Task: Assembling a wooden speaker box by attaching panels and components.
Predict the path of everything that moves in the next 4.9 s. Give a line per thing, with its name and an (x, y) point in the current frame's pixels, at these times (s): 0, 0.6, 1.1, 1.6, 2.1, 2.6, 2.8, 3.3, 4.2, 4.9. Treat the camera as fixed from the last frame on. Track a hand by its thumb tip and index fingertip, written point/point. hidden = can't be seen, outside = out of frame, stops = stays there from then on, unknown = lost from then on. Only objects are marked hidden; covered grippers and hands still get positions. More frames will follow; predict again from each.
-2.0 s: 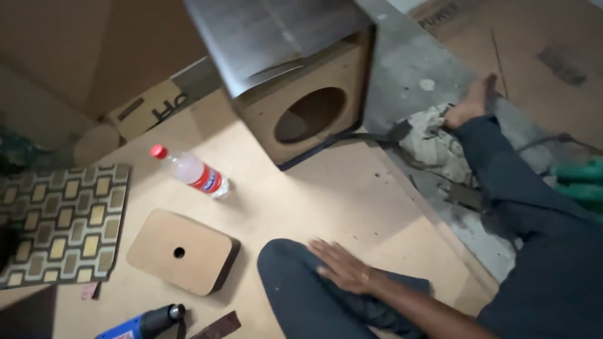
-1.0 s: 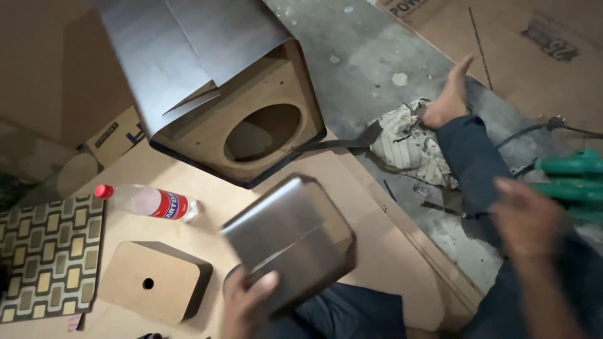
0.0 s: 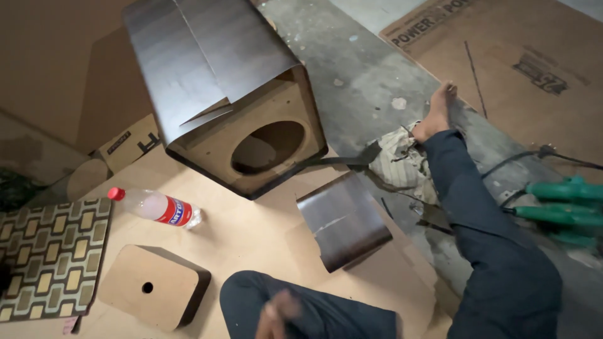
metal file with red and green handle: hidden (397, 267) (439, 279) (438, 283) (392, 257) (394, 252) (391, 253) (390, 256) (391, 257) (394, 265)
left hand: (280, 296)/(285, 282) (318, 201)/(320, 185) (318, 210)/(287, 208) (355, 229)/(327, 189) (343, 192)/(361, 178) (361, 188)/(363, 180) (363, 190)/(364, 183) (365, 193)/(361, 189) (358, 200)/(367, 195) (360, 212)/(370, 208)
right hand: (411, 121)/(456, 88) (399, 275)/(399, 249) (441, 287)/(432, 272) (445, 295)/(440, 263) (400, 261)/(395, 240) (396, 258)/(392, 231) (396, 256)/(391, 236) (393, 255)/(390, 237) (390, 252)/(389, 236) (392, 261)/(391, 243)

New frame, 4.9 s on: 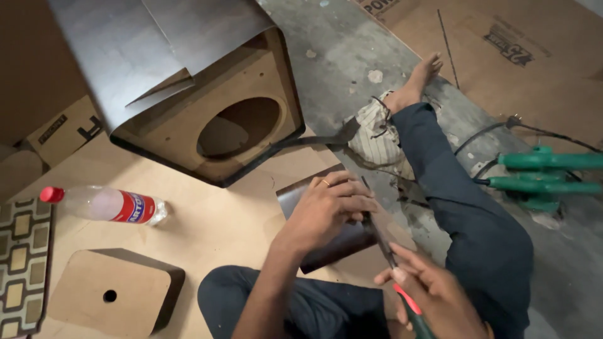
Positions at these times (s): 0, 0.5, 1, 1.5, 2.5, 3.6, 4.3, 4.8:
small dark laminated speaker box: (328, 221) (326, 215) (320, 213) (324, 217) (325, 211) (327, 208) (332, 207) (332, 204)
metal file with red and green handle: (394, 268) (392, 277) (389, 278) (387, 273) (379, 280) (368, 270) (364, 269) (369, 257)
left hand: (358, 215)/(369, 210) (358, 217)/(369, 215) (354, 215)/(365, 214) (346, 214)/(362, 214) (390, 267)/(336, 189) (388, 268)/(340, 188) (393, 261)/(339, 188) (372, 238)/(339, 188)
right hand: (394, 266)/(389, 243) (397, 285)/(386, 255) (393, 281)/(383, 253) (391, 277)/(382, 250) (380, 292)/(376, 264) (378, 284)/(372, 264) (379, 290)/(373, 264) (383, 276)/(372, 252)

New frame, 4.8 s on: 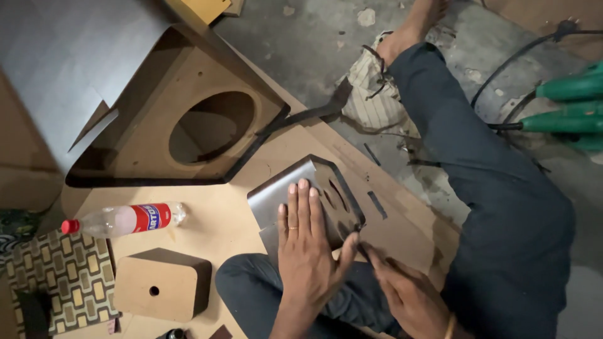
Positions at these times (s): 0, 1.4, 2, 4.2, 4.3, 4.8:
small dark laminated speaker box: (305, 209) (302, 211) (302, 223) (325, 217) (327, 217) (318, 210)
metal file with red and green handle: (366, 254) (364, 247) (388, 260) (401, 249) (391, 252) (380, 259)
left hand: (356, 240)/(309, 191) (346, 239)/(312, 194) (332, 252)/(296, 167) (255, 224)/(219, 175) (276, 201)/(262, 154) (292, 177)/(295, 149)
right hand: (383, 273)/(368, 248) (375, 268)/(361, 238) (377, 252)/(385, 247) (378, 257)/(401, 277) (369, 239)/(391, 259) (369, 248)/(375, 249)

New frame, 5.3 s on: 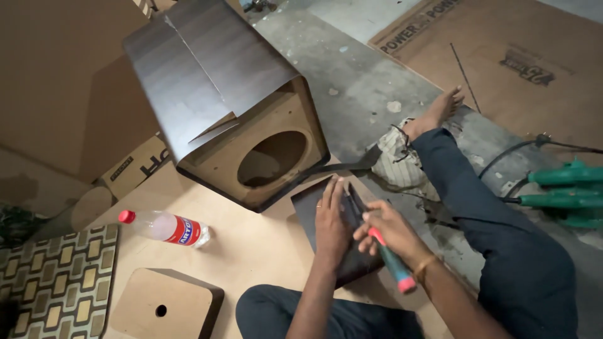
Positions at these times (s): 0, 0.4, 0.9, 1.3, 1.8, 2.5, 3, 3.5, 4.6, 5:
small dark laminated speaker box: (334, 231) (325, 223) (322, 225) (321, 228) (317, 222) (317, 225) (326, 222) (335, 211) (344, 222) (355, 222)
metal file with red and green handle: (373, 232) (363, 234) (368, 247) (371, 243) (374, 261) (386, 283) (402, 291) (388, 287) (379, 279) (392, 282)
left hand: (340, 208)/(340, 179) (345, 209)/(345, 188) (342, 215)/(348, 195) (347, 220)/(350, 203) (348, 232)/(357, 218) (351, 240)/(364, 236) (353, 231)/(368, 217) (362, 237)/(368, 235) (366, 226)/(360, 226) (361, 226)/(351, 201)
right hand: (369, 215)/(368, 209) (355, 212)/(355, 212) (359, 225)/(358, 223) (362, 224)/(361, 223) (366, 244)/(366, 240) (376, 262)/(375, 257) (395, 273)/(391, 262) (387, 277)/(382, 266) (378, 267)/(374, 260) (392, 274)/(390, 257)

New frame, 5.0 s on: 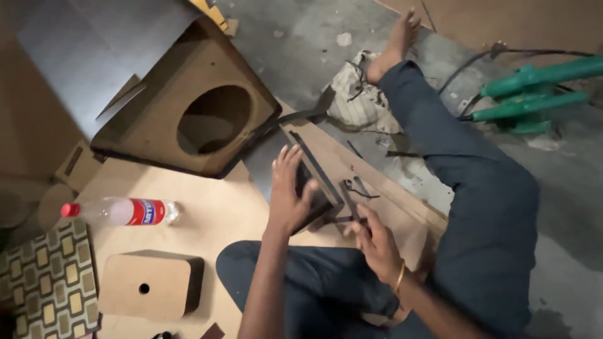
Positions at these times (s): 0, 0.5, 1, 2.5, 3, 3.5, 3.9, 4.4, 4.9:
small dark laminated speaker box: (290, 179) (296, 169) (264, 182) (264, 182) (264, 182) (264, 182) (288, 183) stops
metal file with red and green handle: (363, 231) (358, 240) (365, 202) (342, 230) (342, 230) (342, 230) (373, 228) (387, 214) (420, 215)
left hand: (316, 182)/(306, 157) (351, 214)/(304, 171) (422, 220)/(420, 207) unknown
right hand: (357, 224)/(357, 207) (355, 235)/(347, 215) (356, 209)/(360, 206) (284, 324)/outside (304, 312)/outside (391, 185)/(360, 177) (383, 215)/(390, 195) (382, 218)/(389, 204) (407, 212)/(408, 205)

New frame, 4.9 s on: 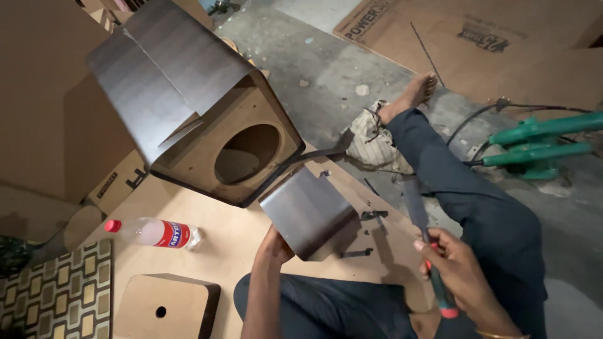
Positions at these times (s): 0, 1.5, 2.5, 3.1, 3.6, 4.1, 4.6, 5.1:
small dark laminated speaker box: (309, 213) (278, 215) (274, 218) (272, 216) (285, 214) (292, 219) (302, 212) (314, 180)
metal file with red and green handle: (430, 247) (336, 229) (344, 250) (373, 261) (366, 270) (354, 258) (363, 268) (353, 265)
left hand: (288, 210)/(303, 217) (301, 199)/(305, 180) (308, 204)/(316, 204) (303, 210)/(313, 186) (325, 220)/(330, 214) (312, 213)/(322, 205) (353, 250)/(297, 194) (352, 244)/(300, 189)
right hand: (417, 244)/(418, 238) (321, 212)/(329, 231) (329, 234)/(340, 255) (365, 251)/(363, 243) (360, 272)/(354, 247) (351, 262)/(347, 239) (363, 274)/(356, 251) (359, 273)/(350, 256)

